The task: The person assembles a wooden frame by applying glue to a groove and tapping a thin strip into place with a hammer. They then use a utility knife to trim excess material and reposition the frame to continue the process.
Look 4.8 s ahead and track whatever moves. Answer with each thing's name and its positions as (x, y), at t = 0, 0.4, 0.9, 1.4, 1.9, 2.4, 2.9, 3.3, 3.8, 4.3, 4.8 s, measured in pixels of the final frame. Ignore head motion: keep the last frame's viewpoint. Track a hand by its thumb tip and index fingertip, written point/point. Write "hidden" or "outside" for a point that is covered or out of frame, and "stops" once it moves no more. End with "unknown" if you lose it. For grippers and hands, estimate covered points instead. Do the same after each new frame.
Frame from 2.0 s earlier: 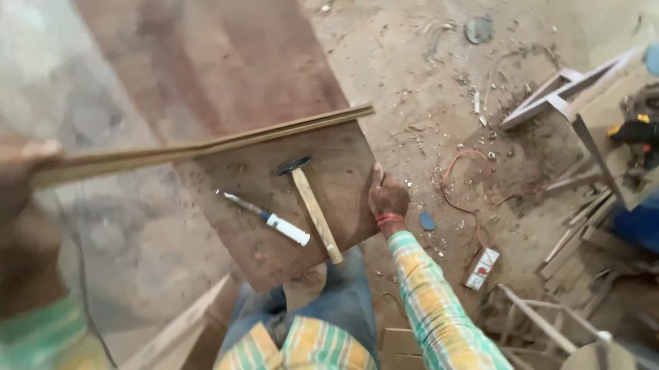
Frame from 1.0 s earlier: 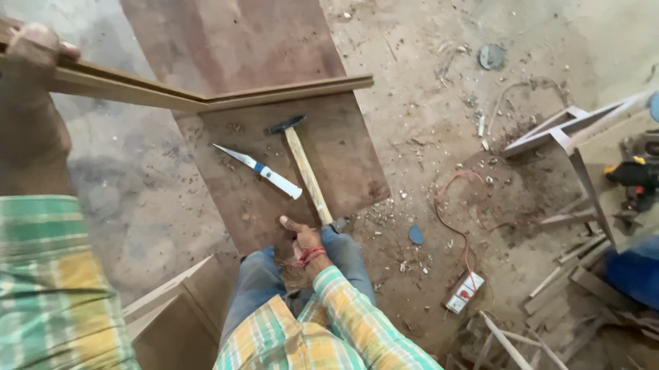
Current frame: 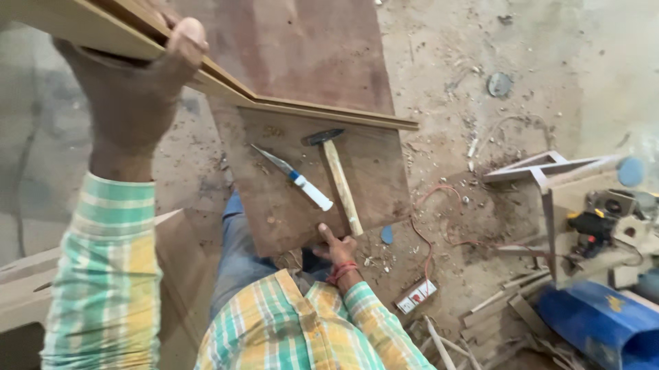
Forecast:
L-shaped grooved wooden frame: (247, 100) (235, 89) (258, 72) (252, 55) (237, 36) (236, 41) (239, 36) (238, 38) (243, 35) (242, 38) (247, 33)
chisel with white and blue handle: (297, 178) (297, 178) (299, 181) (318, 200) (312, 159) (314, 140) (313, 118) (314, 124) (313, 116) (344, 170) (318, 137)
left hand: (192, 45)/(131, 11) (181, 36)/outside (143, 88)/(109, 84) (151, 127)/(147, 107) (206, 97)/(149, 82) (210, 116)/(159, 100) (209, 104)/(158, 86) (209, 108)/(157, 93) (198, 101)/(151, 87) (209, 117)/(153, 88) (189, 119)/(161, 72)
right hand: (314, 207)/(329, 224) (303, 225)/(310, 247) (314, 202)/(319, 180) (327, 217)/(330, 202) (319, 167)/(325, 158) (318, 142)/(326, 136) (317, 116)/(329, 118) (320, 123)/(334, 127) (321, 110)/(319, 111) (355, 175)/(364, 169) (327, 141)/(337, 139)

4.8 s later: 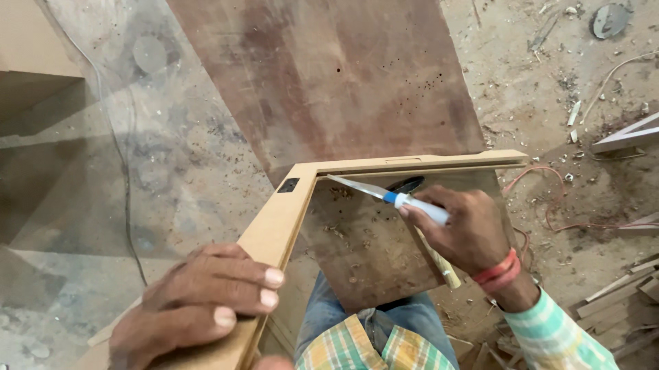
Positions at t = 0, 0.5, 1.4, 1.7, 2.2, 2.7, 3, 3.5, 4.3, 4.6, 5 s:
chisel with white and blue handle: (391, 197) (372, 184) (386, 191) (382, 184) (367, 187) (369, 188) (372, 187) (417, 215) (413, 198) (412, 202) (404, 196)
hammer with wooden handle: (429, 249) (429, 249) (429, 249) (429, 249) (429, 249) (429, 249) (429, 249) (429, 249) (454, 242) (527, 270) (504, 330)
left hand: (265, 355)/(222, 309) (295, 320)/(250, 276) (293, 291)/(225, 261) (292, 285)/(228, 257) (286, 271)/(228, 237) (282, 234)/(215, 216) (385, 248)/(364, 219) (457, 207)/(428, 202) (449, 184)/(412, 186) (440, 179)/(404, 196) (424, 168)/(399, 191)
right hand: (406, 210)/(416, 201) (379, 196)/(393, 186) (398, 199)/(408, 187) (391, 193)/(402, 183) (376, 196)/(393, 187) (379, 199)/(395, 192) (386, 199)/(397, 188) (460, 225)/(472, 204) (451, 261)/(454, 241) (487, 274)/(483, 258) (560, 265)/(557, 241)

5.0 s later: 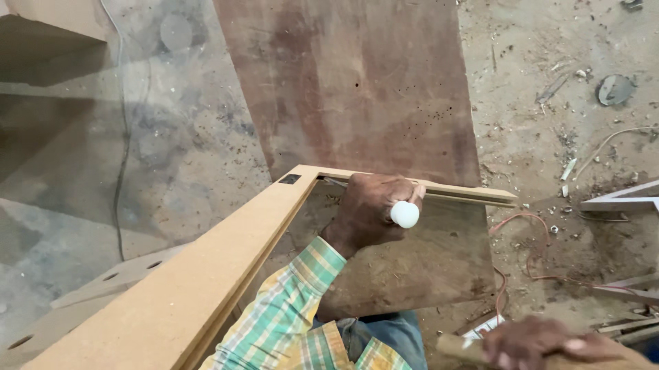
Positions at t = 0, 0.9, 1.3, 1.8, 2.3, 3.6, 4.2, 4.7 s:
L-shaped grooved wooden frame: (306, 174) (306, 174) (306, 174) (306, 174) (299, 173) (296, 172) stops
chisel with white and blue handle: (401, 213) (417, 216) (410, 210) (409, 207) (409, 210) (412, 221) (396, 216) (392, 206)
hammer with wooden handle: (474, 349) (504, 254) (416, 247) (424, 246) (485, 182) (479, 177) (479, 180) (489, 193)
left hand: (424, 190)/(396, 206) (419, 217)/(418, 205) (425, 208)/(415, 204) (424, 203)/(407, 201) (412, 210)/(408, 200) (425, 212)/(413, 212) (421, 203)/(398, 212) (414, 194)/(395, 201)
right hand: (535, 304)/(536, 282) (472, 287)/(462, 282) (407, 268)/(402, 270) (413, 257)/(409, 278) (441, 186)/(471, 182) (442, 187)/(467, 182) (447, 187)/(467, 181) (470, 210)/(471, 222)

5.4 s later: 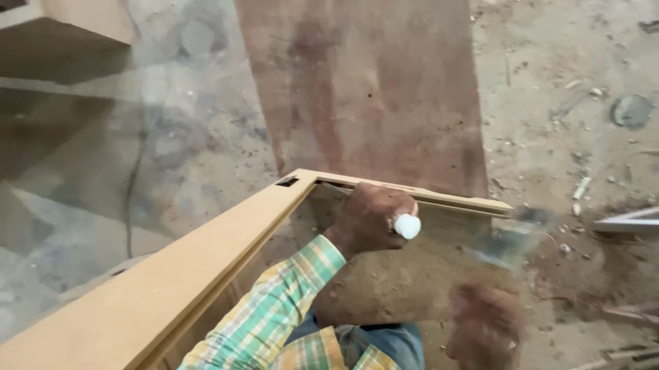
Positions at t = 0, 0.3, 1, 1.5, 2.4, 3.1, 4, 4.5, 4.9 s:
chisel with white and blue handle: (404, 224) (408, 228) (408, 221) (403, 218) (388, 269) (412, 229) (408, 224) (396, 220) (401, 227)
hammer with wooden handle: (501, 262) (499, 257) (494, 245) (480, 207) (481, 206) (485, 209) (491, 239) (417, 250) (504, 347)
left hand: (408, 226)/(406, 214) (412, 229)/(408, 221) (417, 222)/(408, 210) (401, 226)/(402, 219) (473, 305)/(459, 296) (431, 225)/(410, 225) (414, 228)/(415, 217) (416, 231)/(398, 220) (404, 232)/(406, 222)
right hand: (467, 273)/(464, 265) (419, 289)/(424, 287) (464, 250)/(463, 260) (446, 215)/(470, 213) (445, 215)/(469, 213) (450, 212)/(472, 212) (470, 243)/(465, 256) (431, 269)/(427, 270) (557, 329)/(534, 314)

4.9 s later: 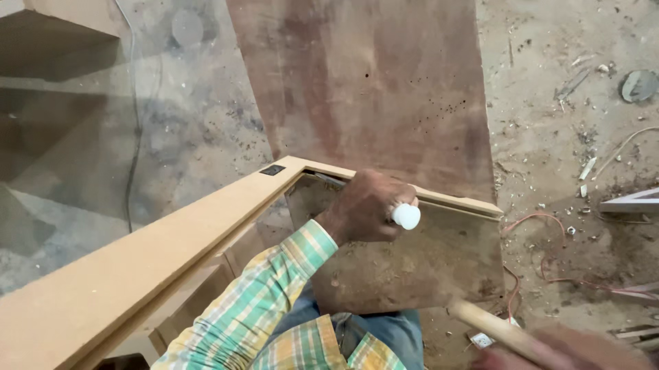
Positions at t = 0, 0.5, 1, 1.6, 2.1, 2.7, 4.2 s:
chisel with white and blue handle: (402, 214) (401, 217) (404, 210) (399, 209) (367, 219) (397, 229) (390, 227)
hammer with wooden handle: (510, 334) (504, 342) (501, 213) (484, 204) (485, 206) (487, 207) (415, 272)
left hand: (404, 218)/(407, 208) (402, 224)/(403, 210) (405, 213)/(406, 199) (399, 213)/(395, 199) (437, 259)/(425, 244) (402, 232)/(406, 225) (389, 233)/(390, 223)
right hand: (565, 314)/(540, 299) (553, 315)/(524, 299) (458, 210)/(496, 213) (454, 201)/(466, 206) (456, 205)/(470, 205) (459, 205)/(471, 207) (418, 280)/(415, 269)

